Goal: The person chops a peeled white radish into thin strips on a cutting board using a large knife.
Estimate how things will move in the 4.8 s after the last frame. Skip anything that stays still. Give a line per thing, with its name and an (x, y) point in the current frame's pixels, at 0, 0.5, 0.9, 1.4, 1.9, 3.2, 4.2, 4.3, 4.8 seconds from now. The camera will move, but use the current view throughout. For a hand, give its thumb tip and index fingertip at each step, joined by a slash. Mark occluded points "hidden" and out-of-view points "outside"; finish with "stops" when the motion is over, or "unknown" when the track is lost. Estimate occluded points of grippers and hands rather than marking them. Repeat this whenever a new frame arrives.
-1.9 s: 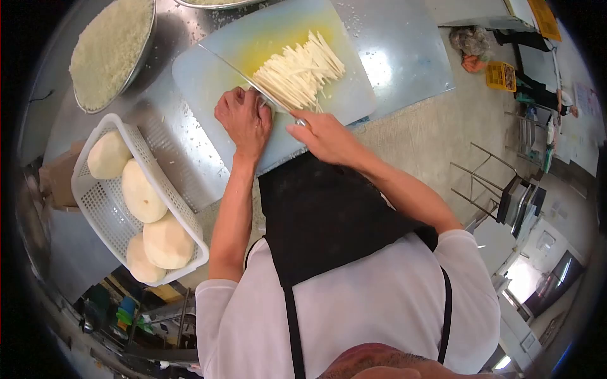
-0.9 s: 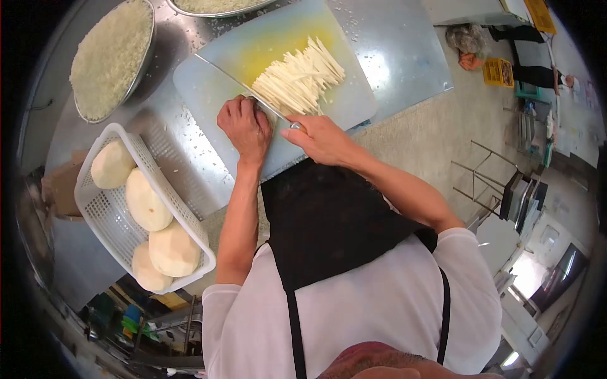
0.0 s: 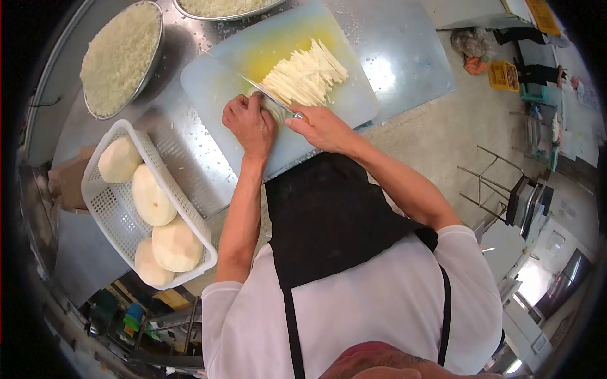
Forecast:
cleaver with wooden handle: (253, 84) (252, 87) (251, 88) (251, 91) (247, 95) (241, 98) (242, 104) stops
left hand: (260, 110)/(260, 94) (260, 114)/(259, 98) (259, 112)/(256, 99) (256, 109)/(254, 96) (256, 111)/(253, 100) (254, 123)/(253, 107) (253, 121)/(253, 111) stops
right hand: (289, 121)/(294, 118) (287, 126)/(292, 120) (287, 127)/(295, 125) (282, 127)/(289, 125) (286, 137)/(295, 134) (281, 134)/(289, 128) (285, 146)/(293, 141) (280, 140)/(288, 135) (286, 149)/(292, 141)

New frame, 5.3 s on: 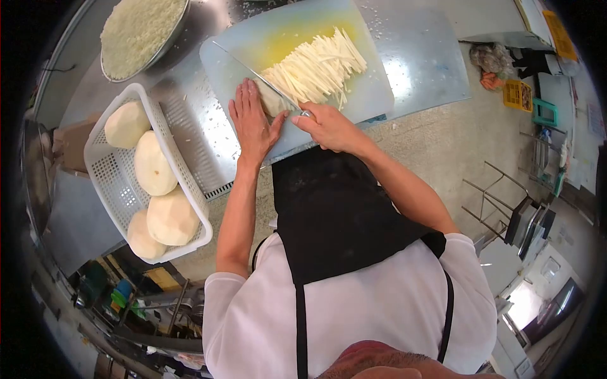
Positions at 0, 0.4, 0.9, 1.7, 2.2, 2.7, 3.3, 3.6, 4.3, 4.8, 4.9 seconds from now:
cleaver with wooden handle: (260, 78) (261, 77) (256, 78) (259, 75) (256, 75) (254, 79) (260, 76) (263, 76) (272, 80) (258, 84) (254, 88)
left hand: (285, 112)/(253, 80) (264, 101)/(267, 91) (261, 105)/(264, 91) (266, 100)/(270, 90) (265, 98)/(267, 90) (263, 104)/(267, 95) (267, 98)/(269, 91) (267, 99)/(272, 84) (270, 103)/(274, 91) (275, 99)/(273, 93) (272, 97)/(269, 92)
right hand: (294, 120)/(301, 116) (298, 119)/(303, 115) (295, 126)/(302, 124) (300, 121)/(306, 118) (292, 115)/(296, 111) (289, 121)/(293, 113) (297, 116)/(297, 104) (295, 117)/(301, 109) (321, 127)/(313, 119) (303, 114)/(324, 126) (299, 114)/(320, 126)

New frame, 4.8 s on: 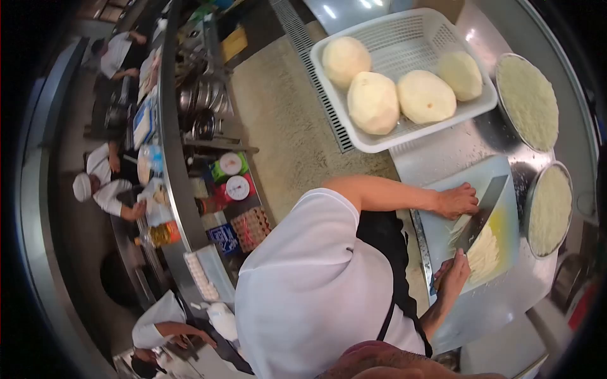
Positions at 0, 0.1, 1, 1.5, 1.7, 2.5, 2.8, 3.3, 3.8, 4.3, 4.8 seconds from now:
cleaver with wooden handle: (483, 213) (481, 210) (478, 211) (481, 212) (484, 218) (487, 208) (490, 210) (476, 202) (477, 222) (489, 218) (492, 209)
right hand: (459, 246)/(447, 259) (458, 242)/(446, 256) (461, 245)/(450, 256) (460, 249)/(451, 251) (461, 254)/(455, 255) (464, 244)/(459, 241) (467, 245)/(458, 246) (451, 222)/(445, 225) (453, 247)/(450, 246) (463, 252)/(451, 254) (465, 239)/(453, 242)

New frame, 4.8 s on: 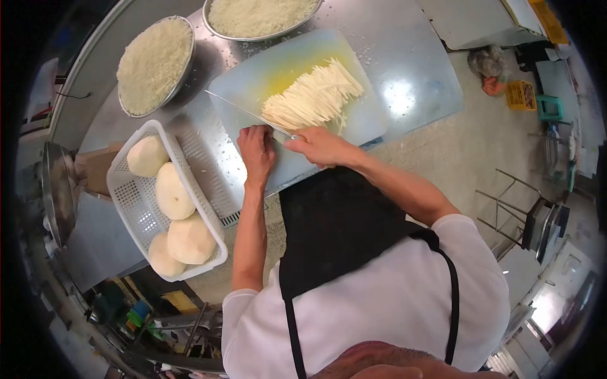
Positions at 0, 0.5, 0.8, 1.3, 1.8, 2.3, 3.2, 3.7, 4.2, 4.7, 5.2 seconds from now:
cleaver with wooden handle: (250, 114) (247, 116) (247, 117) (248, 121) (254, 115) (256, 115) (253, 136) (350, 112) (363, 95) (376, 98) (374, 98)
pile of white radish strips: (312, 97) (312, 97) (312, 97) (312, 97) (312, 97) (312, 97) (330, 95) (319, 106) (322, 92) (316, 90) (316, 90)
left hand: (267, 140)/(270, 134) (264, 138)/(266, 131) (264, 137)/(265, 131) (263, 137)/(266, 130) (267, 138)/(267, 132) (265, 136)/(267, 130) (313, 105)/(304, 104) (211, 121)/(204, 120) (294, 92)/(268, 88) (310, 134)/(300, 142) (259, 126)/(256, 129)
right hand: (288, 145)/(299, 151) (282, 147)/(293, 152) (283, 152)/(293, 157) (285, 153)/(299, 165) (292, 145)/(305, 158) (294, 150)/(308, 161) (309, 172)/(313, 161) (388, 172)/(391, 156) (383, 144)/(378, 132) (391, 132)/(388, 136) (389, 129)/(388, 135)

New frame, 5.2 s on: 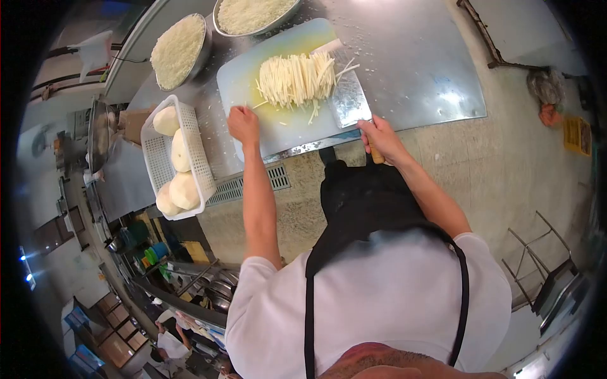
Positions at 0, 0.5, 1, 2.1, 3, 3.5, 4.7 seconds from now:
cleaver with wooden handle: (346, 88) (346, 87) (346, 86) (347, 84) (352, 99) (344, 99) (288, 78)
pile of white radish strips: (296, 79) (296, 79) (296, 79) (290, 79) (293, 80) (293, 77) (276, 82)
left hand: (246, 108)/(246, 109) (311, 111)/(304, 109) (307, 124)/(301, 123) (336, 78)/(330, 67) (341, 79)/(280, 69) (329, 76)/(274, 69) (281, 80)/(252, 73)
right hand: (360, 122)/(361, 129) (360, 121)/(359, 128) (360, 120)/(361, 128) (357, 119)/(358, 127) (364, 138)/(366, 139) (355, 139)/(357, 137) (270, 136)/(284, 124)

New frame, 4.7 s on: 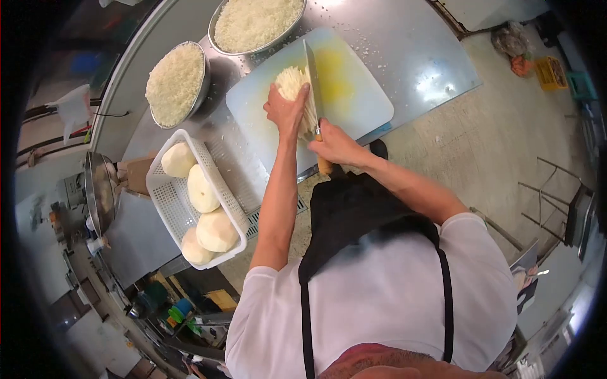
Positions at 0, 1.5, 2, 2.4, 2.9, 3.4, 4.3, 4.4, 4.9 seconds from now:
cleaver with wooden handle: (313, 85) (329, 79) stops
pile of white radish strips: (293, 95) (285, 103) (284, 101) (281, 103) stops
left hand: (306, 89)/(269, 89) (327, 94)/(317, 89) (319, 93)/(309, 80) (319, 92)/(309, 82) (320, 92)/(309, 82) (317, 90)/(306, 81) stops
right hand: (312, 145)/(321, 132) (316, 142)/(330, 122) (325, 343)/(168, 264) (234, 327)/(163, 296) (237, 342)/(172, 313) (340, 316)/(259, 376) (440, 90)/(478, 74) (398, 106)/(383, 81) (313, 158)/(314, 154)

